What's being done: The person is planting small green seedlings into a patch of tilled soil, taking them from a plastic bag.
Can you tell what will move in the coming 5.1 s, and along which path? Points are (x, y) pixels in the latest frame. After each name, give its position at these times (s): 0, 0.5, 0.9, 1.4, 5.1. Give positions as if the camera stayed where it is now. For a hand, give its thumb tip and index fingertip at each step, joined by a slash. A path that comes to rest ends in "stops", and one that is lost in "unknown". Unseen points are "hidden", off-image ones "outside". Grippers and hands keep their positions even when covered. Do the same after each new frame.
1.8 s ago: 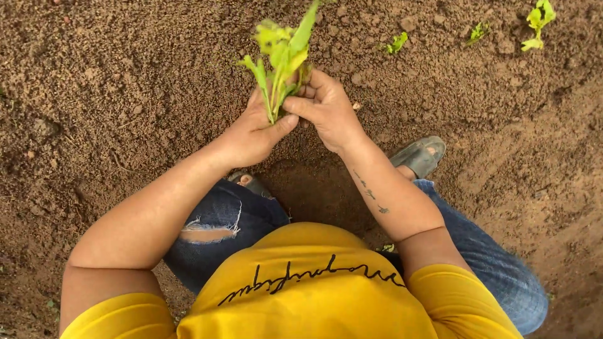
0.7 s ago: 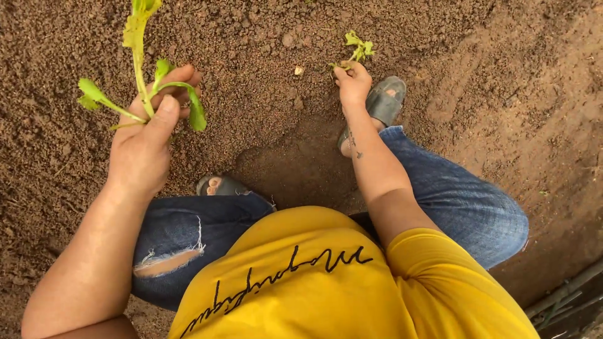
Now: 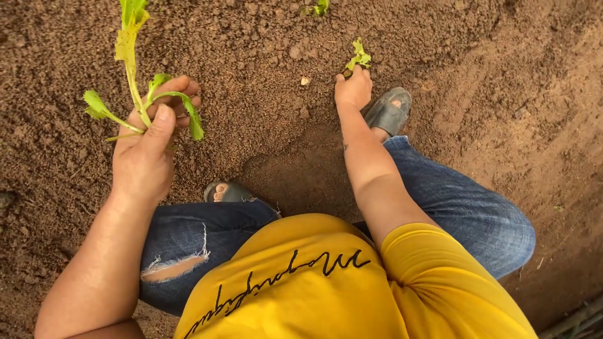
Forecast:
large broad-leaf seedling: (130, 62) (120, 63) (99, 24) (181, 30) hidden
slender two-leaf seedling: (104, 111) (94, 108) (98, 97) (128, 61) (50, 166)
left hand: (168, 109)/(183, 83) (162, 91)/(182, 72) (145, 87)/(176, 72) (160, 109)/(148, 64) (33, 136)/(35, 167)
right hand: (340, 74)/(351, 74) (345, 73)/(352, 80) (347, 70)/(353, 77) (214, 98)/(202, 86) outside

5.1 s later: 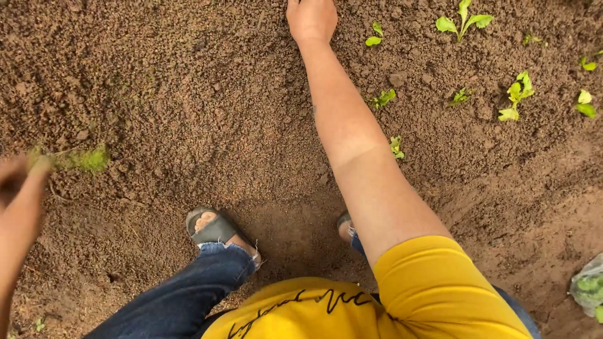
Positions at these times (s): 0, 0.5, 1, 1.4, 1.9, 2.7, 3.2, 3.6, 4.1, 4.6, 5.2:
slender two-leaf seedling: (75, 160) (68, 195) (59, 237) (51, 276) (103, 260) (112, 254) (107, 257) (325, 64) (308, 37) (288, 32) (281, 21)
right hand: outside/(300, 2) outside unknown

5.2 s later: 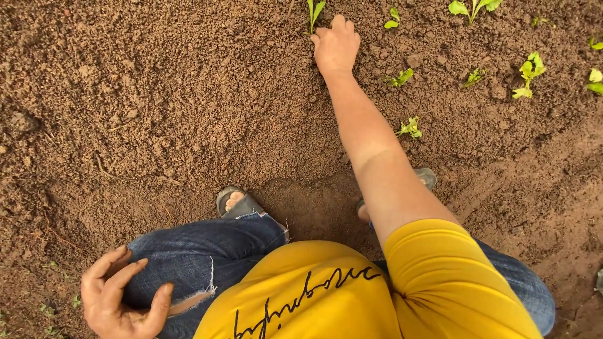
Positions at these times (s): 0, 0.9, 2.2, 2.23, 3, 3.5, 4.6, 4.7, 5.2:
left hand: (169, 282)/(142, 261) (171, 281)/(146, 258) (199, 268)/(189, 245) (200, 267)/(188, 244) outside outside unknown
right hand: (311, 37)/(318, 34) (298, 51)/(315, 28) (496, 278)/(545, 237) (494, 278)/(539, 235) (493, 292)/(494, 234) outside outside outside outside

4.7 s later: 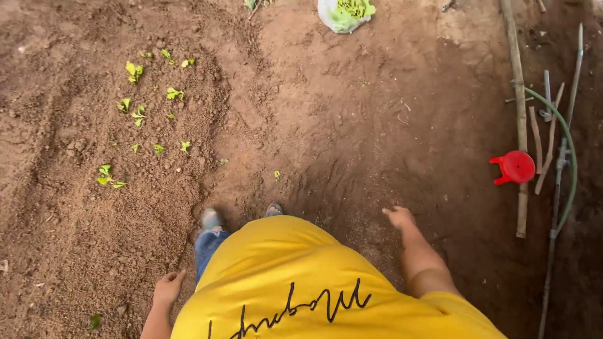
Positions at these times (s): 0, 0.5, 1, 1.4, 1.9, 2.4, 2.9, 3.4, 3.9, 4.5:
left hand: (185, 265)/(179, 273) (131, 266)/(133, 275) (108, 248)/(105, 254) (117, 237)/(117, 245) (113, 239)/(111, 247) (112, 243)/(113, 252) (133, 210)/(131, 215) (205, 154)/(194, 161) (283, 100)/(272, 106) outside
right hand: (380, 208)/(393, 207) (331, 197)/(341, 191) (322, 225)/(335, 220) (324, 226)/(343, 222) (314, 232)/(326, 227) (309, 228)/(319, 226) (321, 231)/(339, 241) (376, 184)/(384, 178) (429, 162)/(433, 164) (440, 57)/(460, 64)

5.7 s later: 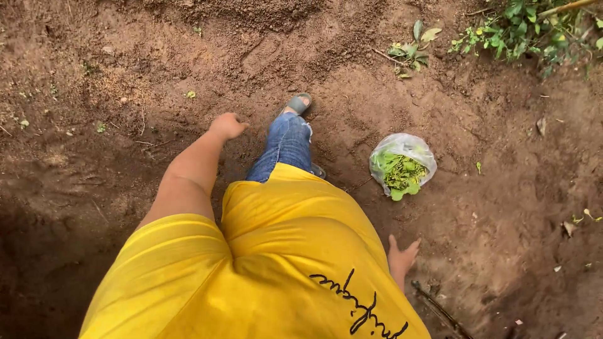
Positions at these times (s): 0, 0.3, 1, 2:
left hand: (251, 125)/(243, 128) (261, 104)/(247, 98) (340, 29)/(329, 23) (338, 121)/(347, 104)
right hand: (394, 236)/(423, 243) (392, 262)/(411, 283) (368, 228)/(381, 251) (358, 187)/(367, 196)

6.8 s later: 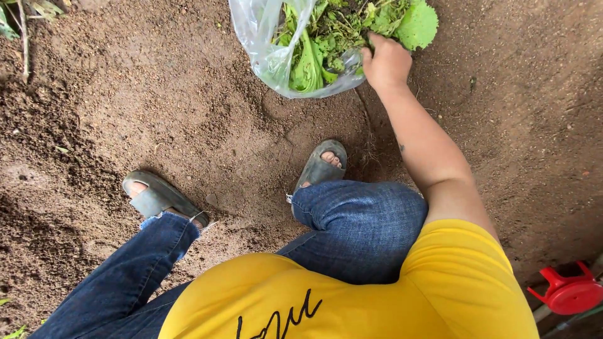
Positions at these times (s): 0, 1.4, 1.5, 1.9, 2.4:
tiny thin-stemmed seedling: hidden (289, 85) (287, 82) (262, 85) (278, 85)
right hand: (363, 48)/(367, 36) (293, 93)/(292, 91) (294, 86)/(294, 84) (349, 56)/(347, 45) (356, 50)/(356, 49)

